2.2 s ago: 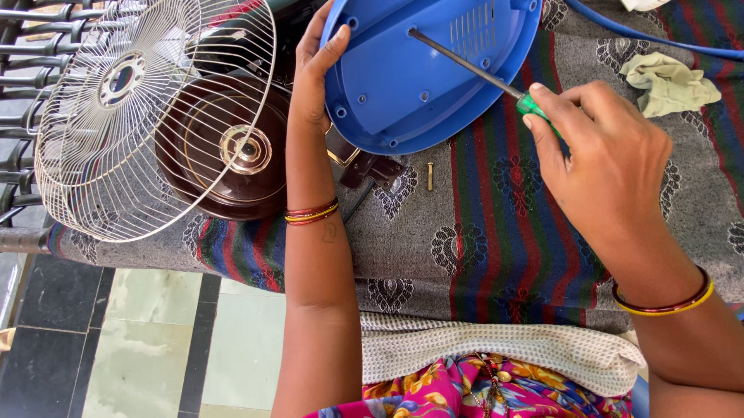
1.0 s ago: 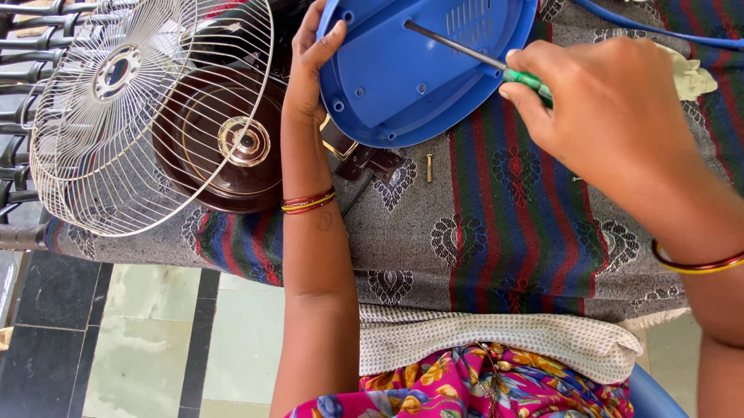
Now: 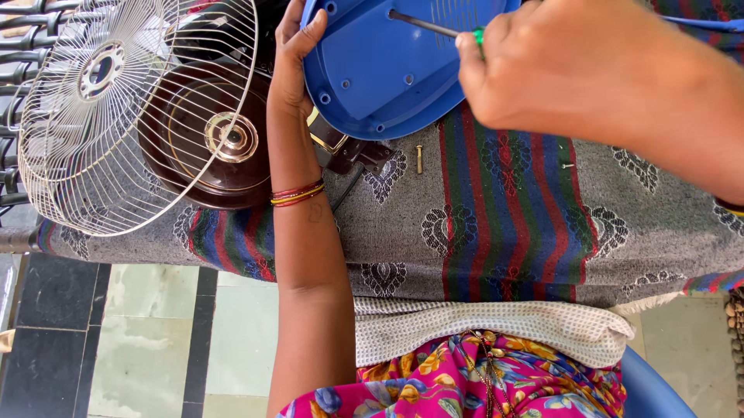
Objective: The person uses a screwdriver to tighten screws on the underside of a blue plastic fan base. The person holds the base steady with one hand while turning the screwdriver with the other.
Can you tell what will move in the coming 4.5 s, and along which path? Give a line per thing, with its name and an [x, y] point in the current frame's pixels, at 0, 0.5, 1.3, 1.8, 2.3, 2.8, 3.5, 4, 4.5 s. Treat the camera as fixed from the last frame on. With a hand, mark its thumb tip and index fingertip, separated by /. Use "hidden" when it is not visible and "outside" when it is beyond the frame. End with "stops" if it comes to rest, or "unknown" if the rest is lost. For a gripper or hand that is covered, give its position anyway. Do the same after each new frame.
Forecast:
green-handled screwdriver: [453, 34] [463, 75] [487, 38] [475, 22] [437, 26] outside [487, 10] [464, 15] outside
blue plastic fan base: [401, 49] [407, 19] [406, 37] [401, 48] [391, 27] [402, 35] [405, 34] [401, 38] [407, 29]
right hand: [517, 62]/[498, 33] [488, 123]/[476, 98] [502, 60]/[503, 29] [523, 47]/[522, 25] [468, 68]/[461, 46] [494, 9]/outside [488, 26]/outside [516, 43]/[507, 1] [490, 6]/outside

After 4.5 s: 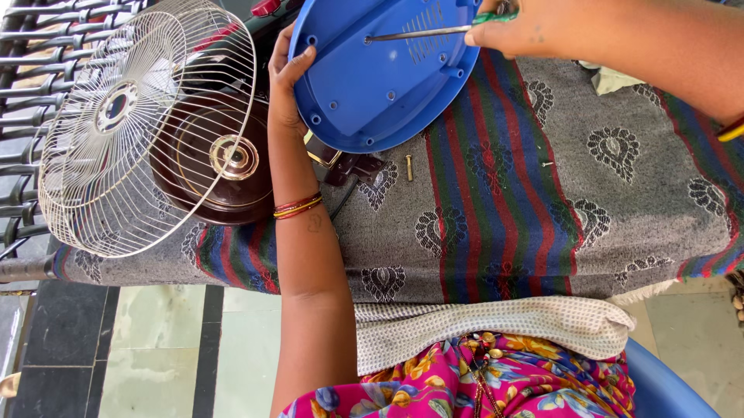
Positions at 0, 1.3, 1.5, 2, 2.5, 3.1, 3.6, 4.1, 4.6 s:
green-handled screwdriver: [460, 29] [417, 52] [416, 70] [417, 44] [457, 27] [500, 15] [487, 43] [478, 65] [473, 71]
blue plastic fan base: [386, 60] [372, 75] [382, 65] [380, 62] [383, 52] [387, 57] [384, 58] [391, 60] [394, 61]
left hand: [310, 55]/[308, 23] [310, 58]/[308, 40] [313, 57]/[310, 26] [315, 51]/[312, 19] [311, 56]/[306, 26] [301, 52]/[284, 26] [276, 42]/[288, 31] stops
right hand: [454, 35]/[468, 13] [475, 74]/[449, 45] [452, 99]/[444, 79] [475, 89]/[463, 81] [469, 44]/[466, 7] outside [543, 16]/[558, 18] [517, 60]/[546, 57] [508, 68]/[540, 65]

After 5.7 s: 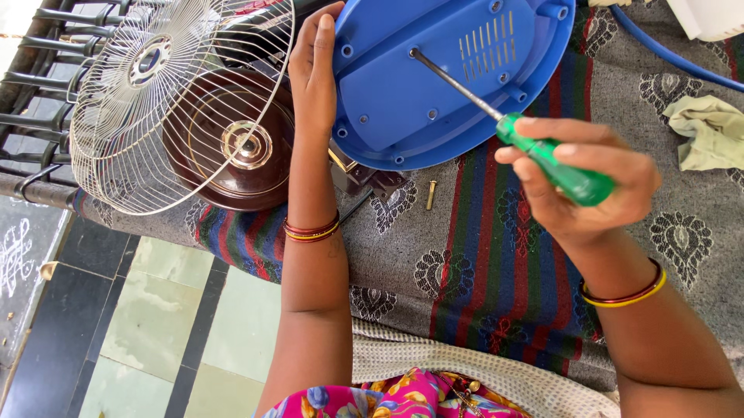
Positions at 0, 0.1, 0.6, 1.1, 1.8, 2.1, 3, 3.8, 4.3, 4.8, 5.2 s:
green-handled screwdriver: [507, 124] [494, 136] [481, 139] [474, 141] [479, 138] [501, 131] [525, 127] [508, 140] [530, 147] [544, 149] [537, 146]
blue plastic fan base: [451, 67] [450, 67] [446, 66] [443, 68] [446, 53] [466, 46] [486, 64] [472, 85] stops
left hand: [323, 28]/[342, 8] [322, 27]/[341, 8] [323, 27]/[341, 12] [369, 81]/[356, 40] [352, 23]/[354, 1] [343, 41]/[362, 19] [399, 50]/[409, 14] [390, 54]/[391, 32] [385, 58]/[395, 31] [386, 55]/[396, 26] [388, 58]/[397, 25]
right hand: [520, 162]/[568, 141] [493, 178]/[543, 161] [480, 192]/[517, 169] [472, 183]/[514, 164] [484, 178]/[522, 159] [506, 173]/[544, 147] [536, 151]/[554, 149] [523, 181]/[540, 186] [535, 177]/[562, 163] [560, 173]/[583, 168] [553, 170]/[574, 164]

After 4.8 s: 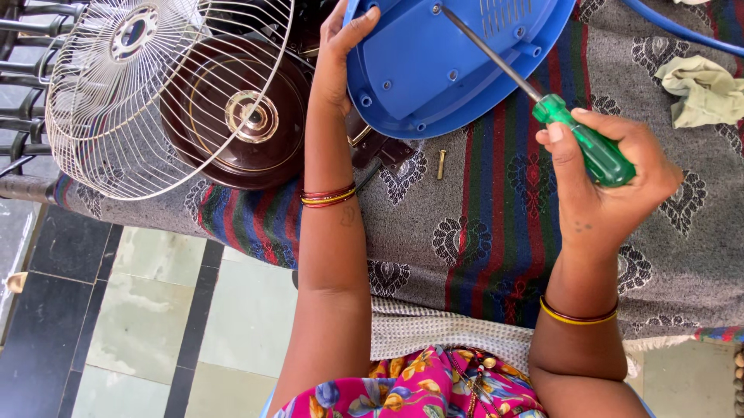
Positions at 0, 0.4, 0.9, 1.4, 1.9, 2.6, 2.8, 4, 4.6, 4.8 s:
green-handled screwdriver: [539, 100] [532, 98] [527, 99] [535, 92] [539, 82] [542, 81] [536, 84] [535, 93] [536, 65] [532, 70]
blue plastic fan base: [456, 49] [457, 49] [456, 48] [456, 46] [460, 34] [461, 23] stops
right hand: [557, 121]/[577, 116] [550, 120]/[568, 114] [539, 125]/[560, 120] [547, 121]/[565, 109] [554, 97]/[581, 93] [568, 80]/[589, 71] [561, 83]/[591, 102] [549, 98]/[565, 106] [547, 91]/[557, 86] [546, 103]/[549, 89]

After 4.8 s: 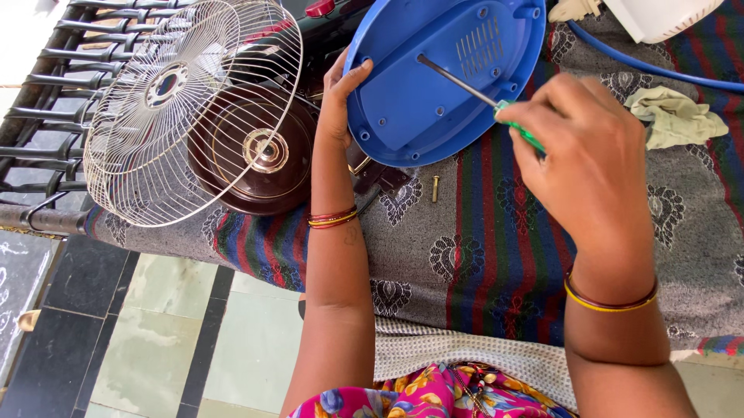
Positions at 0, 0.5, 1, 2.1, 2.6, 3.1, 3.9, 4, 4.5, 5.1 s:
green-handled screwdriver: [494, 104] [503, 123] [502, 130] [488, 114] [494, 109] [504, 102] [452, 107] [436, 110] [418, 108] [443, 104]
left hand: [368, 66]/[369, 42] [371, 70]/[366, 38] [372, 69]/[365, 38] [370, 69]/[369, 37] [371, 68]/[369, 38] [369, 71]/[367, 44] [442, 114]/[460, 81] [438, 109]/[454, 85] [429, 100]/[445, 72] [436, 104]/[441, 82]
right hand: [509, 130]/[509, 119] [515, 149]/[531, 130] [510, 152]/[527, 139] [503, 118]/[516, 120] [508, 132]/[510, 130] [535, 132]/[518, 132] [485, 133]/[467, 126] [459, 142]/[441, 129] [442, 136]/[440, 111] [468, 147]/[460, 125]

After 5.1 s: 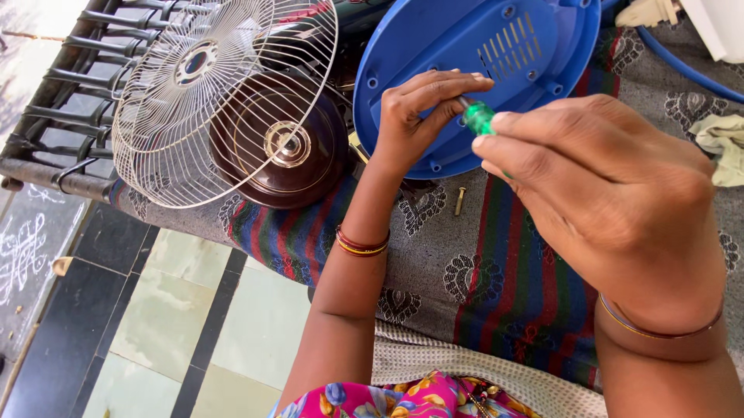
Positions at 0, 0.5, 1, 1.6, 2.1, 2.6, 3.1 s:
green-handled screwdriver: [474, 114] [486, 115] [504, 107] [590, 113] [541, 82] [540, 81] [554, 78]
left hand: [472, 102]/[482, 78] [475, 100]/[478, 85] [478, 101]/[478, 85] [391, 42]/[374, 20] [381, 46]/[373, 36] [389, 48]/[379, 36] [392, 47]/[380, 34]
right hand: [497, 165]/[491, 141] [516, 170]/[505, 138] [549, 173]/[513, 144] [611, 144]/[641, 97] [573, 109]/[599, 78] [578, 103]/[600, 75] [596, 103]/[624, 81]

